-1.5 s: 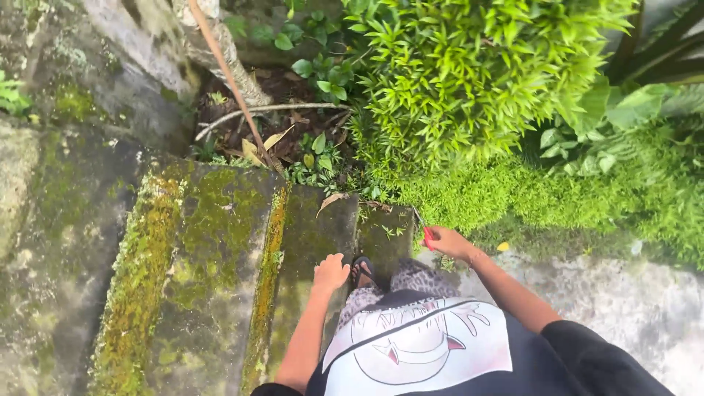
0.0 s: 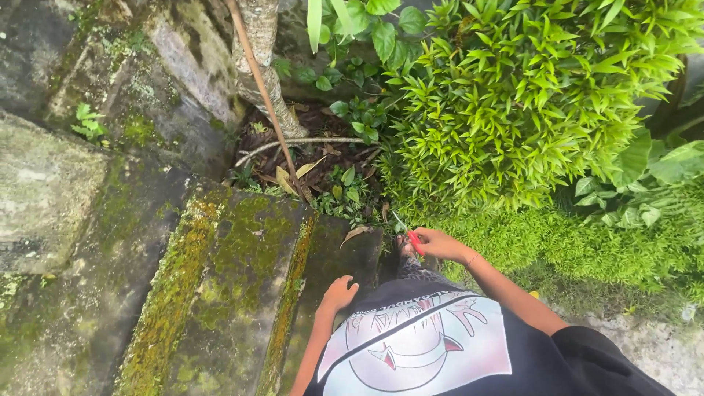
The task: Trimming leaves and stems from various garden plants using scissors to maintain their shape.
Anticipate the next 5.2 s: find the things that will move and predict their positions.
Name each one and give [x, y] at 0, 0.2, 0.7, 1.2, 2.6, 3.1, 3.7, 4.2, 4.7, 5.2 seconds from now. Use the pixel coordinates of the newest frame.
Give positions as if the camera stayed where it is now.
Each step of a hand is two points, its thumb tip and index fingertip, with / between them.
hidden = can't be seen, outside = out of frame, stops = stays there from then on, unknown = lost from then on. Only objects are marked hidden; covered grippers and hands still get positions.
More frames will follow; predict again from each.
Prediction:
red-handled scissors: [411, 238] [407, 239] [401, 253] [402, 261] [488, 301] [527, 244] [562, 184] [570, 164] [568, 203] [562, 215]
left hand: [358, 283]/[353, 277] [357, 284]/[352, 279] [354, 302]/[349, 296] [353, 320]/[347, 314] [389, 314]/[383, 308] [454, 247]/[452, 243] [512, 222]/[511, 220] [509, 211]/[507, 210] [515, 207]/[511, 207] [519, 216]/[513, 213]
right hand: [405, 250]/[407, 245] [402, 251]/[404, 250] [402, 268]/[396, 261] [394, 273]/[396, 272] [474, 301]/[474, 307] [512, 246]/[514, 253] [552, 175]/[539, 184] [560, 152]/[550, 164] [532, 199]/[568, 183] [569, 196]/[562, 208]

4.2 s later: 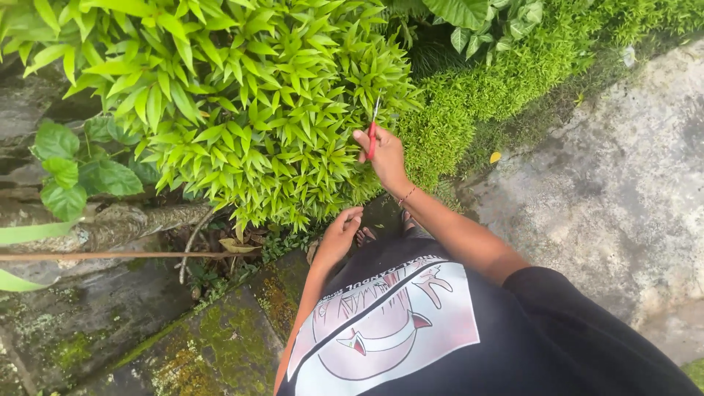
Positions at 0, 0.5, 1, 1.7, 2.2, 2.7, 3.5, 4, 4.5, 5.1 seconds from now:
red-handled scissors: [373, 132] [388, 184] [415, 160] [400, 209] [393, 192] [418, 110] outside outside outside outside
left hand: [358, 218]/[362, 206] [357, 215]/[361, 205] [365, 222]/[365, 211] [362, 229]/[363, 216] [359, 221]/[362, 208] [355, 223]/[357, 210] [386, 212]/[392, 202] outside outside outside
right hand: [354, 131]/[358, 145] [358, 207]/[373, 170] [404, 145]/[414, 148] [386, 220]/[397, 224] [386, 211]/[396, 208] [398, 120]/[400, 120] outside outside outside outside

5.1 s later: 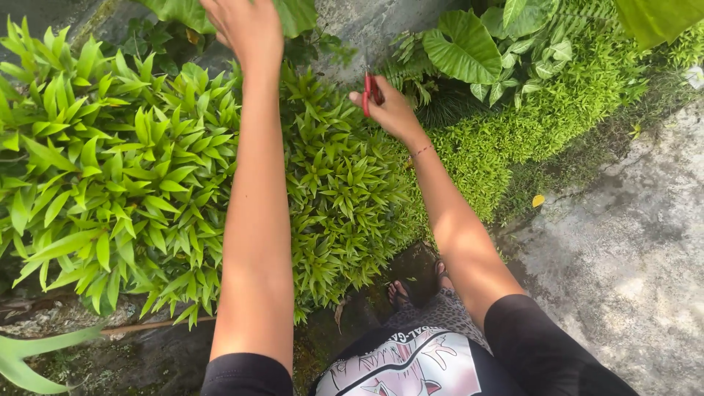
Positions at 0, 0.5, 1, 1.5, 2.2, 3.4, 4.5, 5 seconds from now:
red-handled scissors: [367, 86] [320, 133] [302, 113] [301, 103] [272, 97] [280, 120] [392, 241] [387, 310]
left hand: outside [285, 157]/[284, 135] [294, 156]/[293, 152] [292, 164]/[288, 148] [290, 166]/[288, 147] [303, 167]/[291, 164] [307, 303]/[283, 283] [289, 315]/[267, 307]
right hand: [349, 95]/[365, 101] [320, 148]/[331, 124] [306, 129]/[327, 112] [307, 110]/[326, 115] [273, 102]/[302, 94] [291, 132]/[294, 115] [371, 235]/[388, 223] [381, 329]/[385, 310]

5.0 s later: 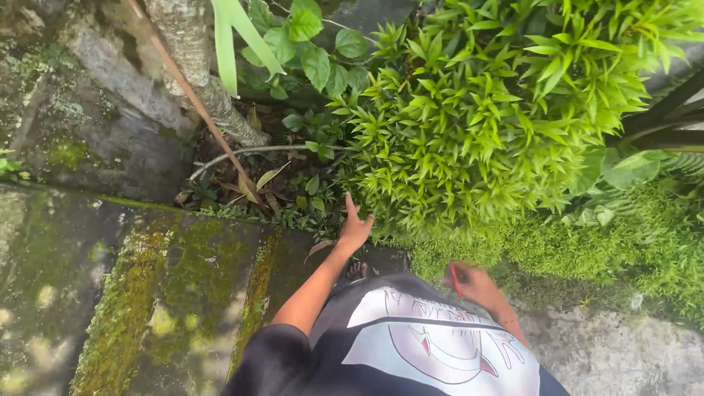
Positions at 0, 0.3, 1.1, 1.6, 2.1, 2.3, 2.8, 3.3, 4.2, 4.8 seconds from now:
red-handled scissors: [453, 276] [410, 268] [439, 290] outside outside outside [609, 351] [669, 349] outside outside
left hand: [371, 216]/[348, 194] [374, 218]/[376, 208] [400, 261]/[402, 262] [397, 300]/[391, 295] [410, 336]/[403, 333] [433, 308]/[427, 306] [523, 283]/[515, 279] [522, 323]/[507, 320] [659, 321]/[646, 316] outside
right hand: [439, 285]/[444, 275] [400, 282]/[411, 273] [435, 302]/[437, 302] outside outside outside [607, 358]/[603, 352] [674, 359]/[667, 348] outside outside

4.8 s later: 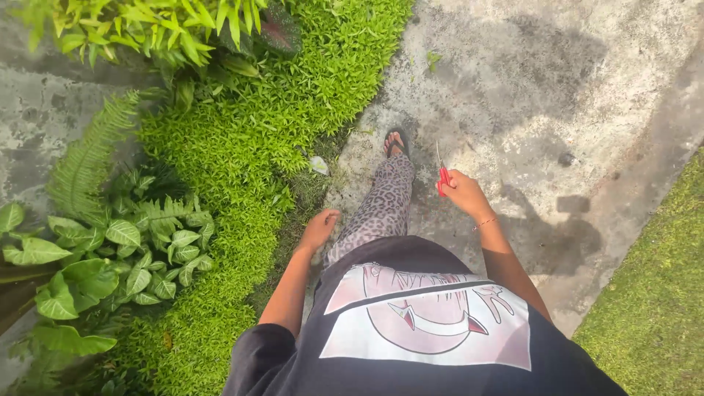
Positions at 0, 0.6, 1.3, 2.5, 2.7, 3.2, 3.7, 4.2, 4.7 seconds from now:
red-handled scissors: [442, 174] outside outside outside outside outside outside outside outside
left hand: [335, 215]/[340, 210] outside outside outside outside outside outside outside outside
right hand: [440, 187]/[441, 178] outside outside outside outside outside outside outside outside

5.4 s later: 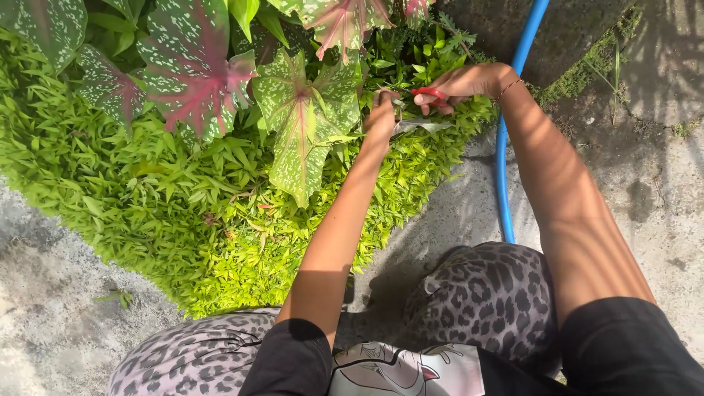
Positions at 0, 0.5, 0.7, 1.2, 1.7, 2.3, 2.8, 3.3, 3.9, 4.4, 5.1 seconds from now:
red-handled scissors: [420, 92] [403, 90] [414, 88] [483, 94] [483, 80] [470, 89] [408, 74] [394, 75] [467, 61] [420, 60] [406, 64]
left hand: [383, 95]/[396, 104] [381, 97]/[381, 104] [396, 96]/[406, 99] [403, 61]/[411, 69] [397, 23]/[403, 27] [383, 15]/[384, 21] [362, 74]/[368, 73] [364, 79]/[366, 81] [388, 17]/[390, 10] [367, 61]/[375, 52] [363, 62]/[365, 62]
right hand: [413, 99]/[428, 118] [399, 99]/[404, 115] [408, 99]/[413, 110] [463, 113]/[464, 92] [455, 86]/[470, 84] [450, 103]/[450, 98] [398, 92]/[404, 83] [379, 93]/[416, 90] [447, 74]/[453, 82] [405, 73]/[416, 86] [389, 77]/[402, 98]

